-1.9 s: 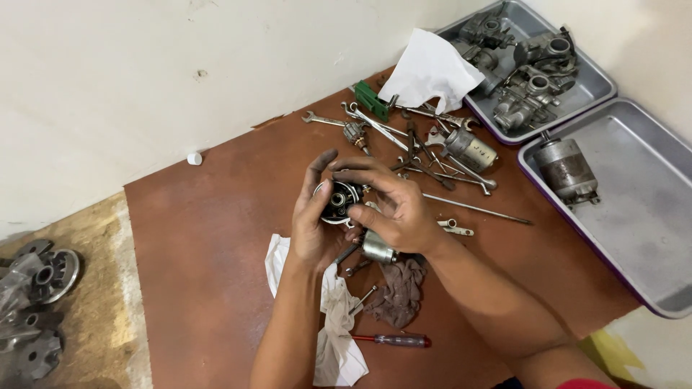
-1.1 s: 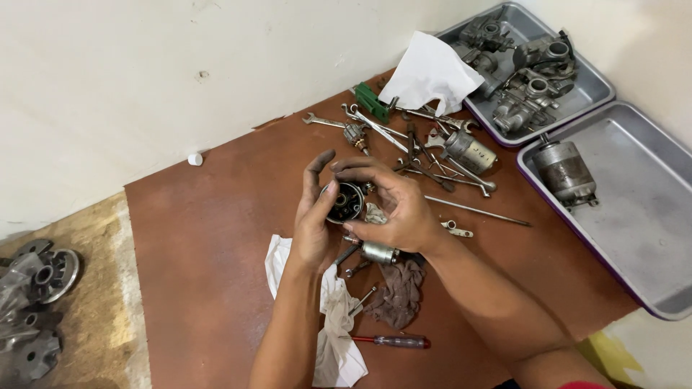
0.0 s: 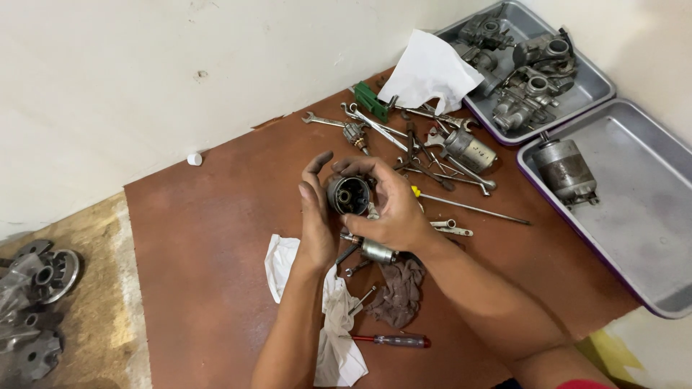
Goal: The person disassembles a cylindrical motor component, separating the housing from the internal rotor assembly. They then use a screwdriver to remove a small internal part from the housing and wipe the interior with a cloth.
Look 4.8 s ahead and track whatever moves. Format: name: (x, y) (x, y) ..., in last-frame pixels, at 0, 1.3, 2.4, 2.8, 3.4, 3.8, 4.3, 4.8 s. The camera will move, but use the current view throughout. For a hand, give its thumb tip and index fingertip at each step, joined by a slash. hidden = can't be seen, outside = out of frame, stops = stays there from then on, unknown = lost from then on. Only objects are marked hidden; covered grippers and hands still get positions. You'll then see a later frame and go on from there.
round metal motor end housing: (348, 196) (339, 197) (346, 194) (351, 197) (357, 201) (359, 203) (336, 191) (323, 188)
thin black rubber O-ring: hidden hidden (346, 195) (351, 197) (357, 201) (359, 202) (361, 177) (384, 165)
left hand: (296, 184)/(326, 153) (304, 173)/(324, 160) (307, 170)/(331, 161) (316, 170)/(338, 163) (324, 173)/(348, 165) (328, 173)/(347, 166) (295, 164)/(323, 157) (281, 164)/(305, 156)
right hand: (337, 223)/(341, 173) (333, 218)/(341, 175) (366, 192)/(356, 181) (364, 198)/(363, 175) (371, 185)/(371, 175) (374, 187)/(370, 177) (378, 167)/(375, 157) (375, 158)/(381, 155)

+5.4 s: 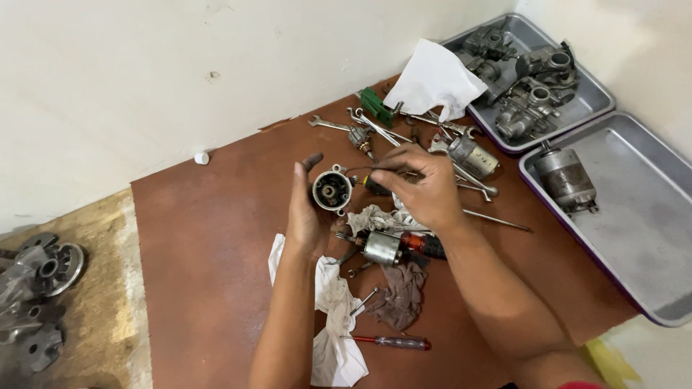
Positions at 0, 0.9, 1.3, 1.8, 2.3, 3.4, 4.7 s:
round metal motor end housing: (332, 190) (341, 191) (342, 189) (343, 190) stops
thin black rubber O-ring: (358, 183) (342, 193) hidden hidden hidden hidden hidden
left hand: (293, 164)/(317, 158) (296, 163)/(333, 160) stops
right hand: (368, 175)/(377, 170) (343, 198)/(344, 199) (347, 205)/(351, 208) (346, 203)/(346, 206) (348, 198)/(352, 201) (352, 207)/(352, 197) (350, 215)/(351, 174)

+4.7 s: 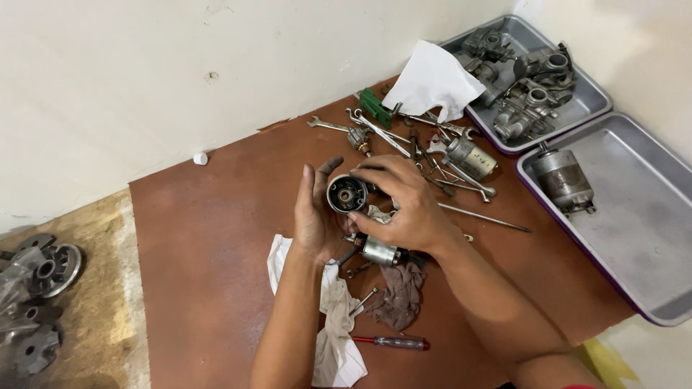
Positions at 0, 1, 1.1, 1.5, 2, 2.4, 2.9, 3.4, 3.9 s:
round metal motor end housing: (347, 193) (354, 203) (356, 207) (360, 213) stops
left hand: (301, 167)/(337, 161) (356, 213)/(353, 168) (355, 214)/(357, 171) (358, 216)/(359, 176) (354, 199)/(358, 174) (353, 195)/(360, 178) (355, 192)/(357, 177) (360, 196)/(357, 177) (351, 197)/(358, 180)
right hand: (351, 215)/(352, 175) (367, 193)/(370, 193) (370, 196)/(372, 198) (377, 203)/(376, 201) stops

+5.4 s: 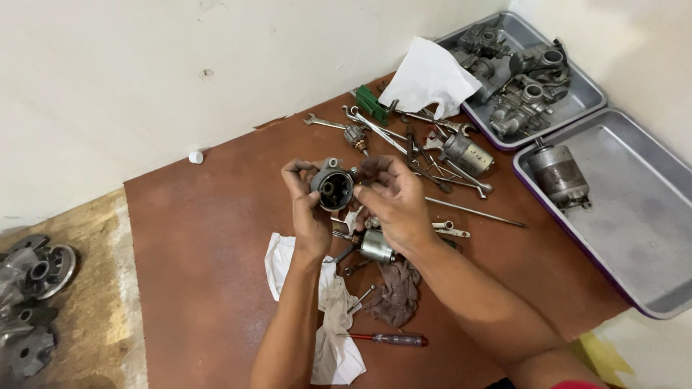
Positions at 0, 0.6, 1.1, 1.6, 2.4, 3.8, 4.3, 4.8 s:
left hand: (319, 196)/(306, 165) (309, 201)/(295, 172) (314, 206)/(296, 179) (336, 219)/(311, 191) (344, 223)/(320, 197) (312, 199)/(295, 173) (303, 189)/(299, 164) (314, 189)/(311, 166)
right hand: (357, 190)/(364, 164) (351, 197)/(356, 172) (350, 198)/(355, 172) (350, 204)/(352, 173) (354, 213)/(352, 177) (346, 193)/(352, 186) (351, 192)/(355, 180) (353, 191)/(356, 170)

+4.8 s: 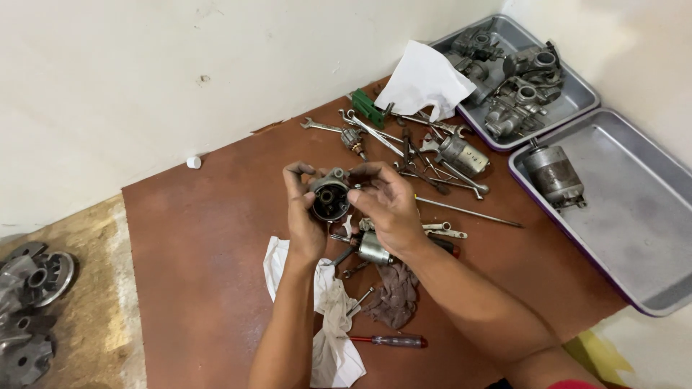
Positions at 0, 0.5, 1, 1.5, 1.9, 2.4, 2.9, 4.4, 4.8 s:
left hand: (310, 191)/(308, 168) (312, 193)/(310, 174) (312, 200)/(309, 181) (329, 191)/(321, 184) (325, 189)/(325, 187) (307, 195)/(329, 187) (272, 189)/(318, 179) (311, 181)/(332, 184) (313, 181)/(331, 186)
right hand: (350, 192)/(352, 171) (353, 186)/(351, 172) (353, 191)/(353, 193) (350, 190)/(355, 195) (348, 191)/(353, 193) (351, 189)/(352, 191) (349, 185)/(348, 194) (340, 186)/(348, 191) (336, 188)/(348, 194)

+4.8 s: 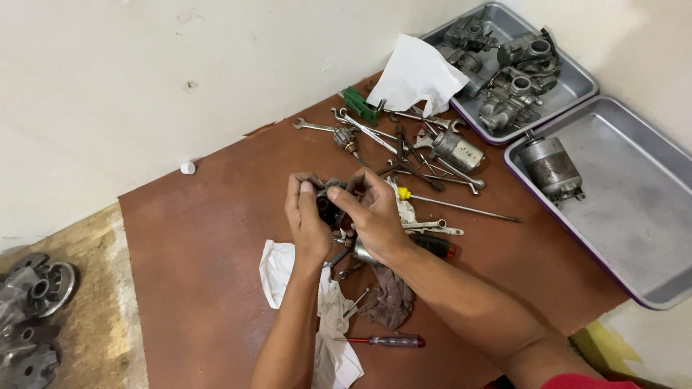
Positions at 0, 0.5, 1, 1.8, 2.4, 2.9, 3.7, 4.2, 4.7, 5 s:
left hand: (305, 183)/(324, 186) (322, 192)/(326, 189) (303, 189)/(333, 187) (294, 178)/(308, 181) (295, 178)/(306, 181) (295, 185)/(306, 185) (307, 194)/(316, 191) (317, 199)/(325, 196) (309, 211)/(326, 197) (327, 200)/(324, 196)
right hand: (329, 189)/(342, 194) (328, 191)/(341, 194) (326, 189)/(342, 191) (324, 200)/(331, 181) (335, 201)/(335, 184) (339, 196)/(340, 188) (339, 198)/(343, 189) stops

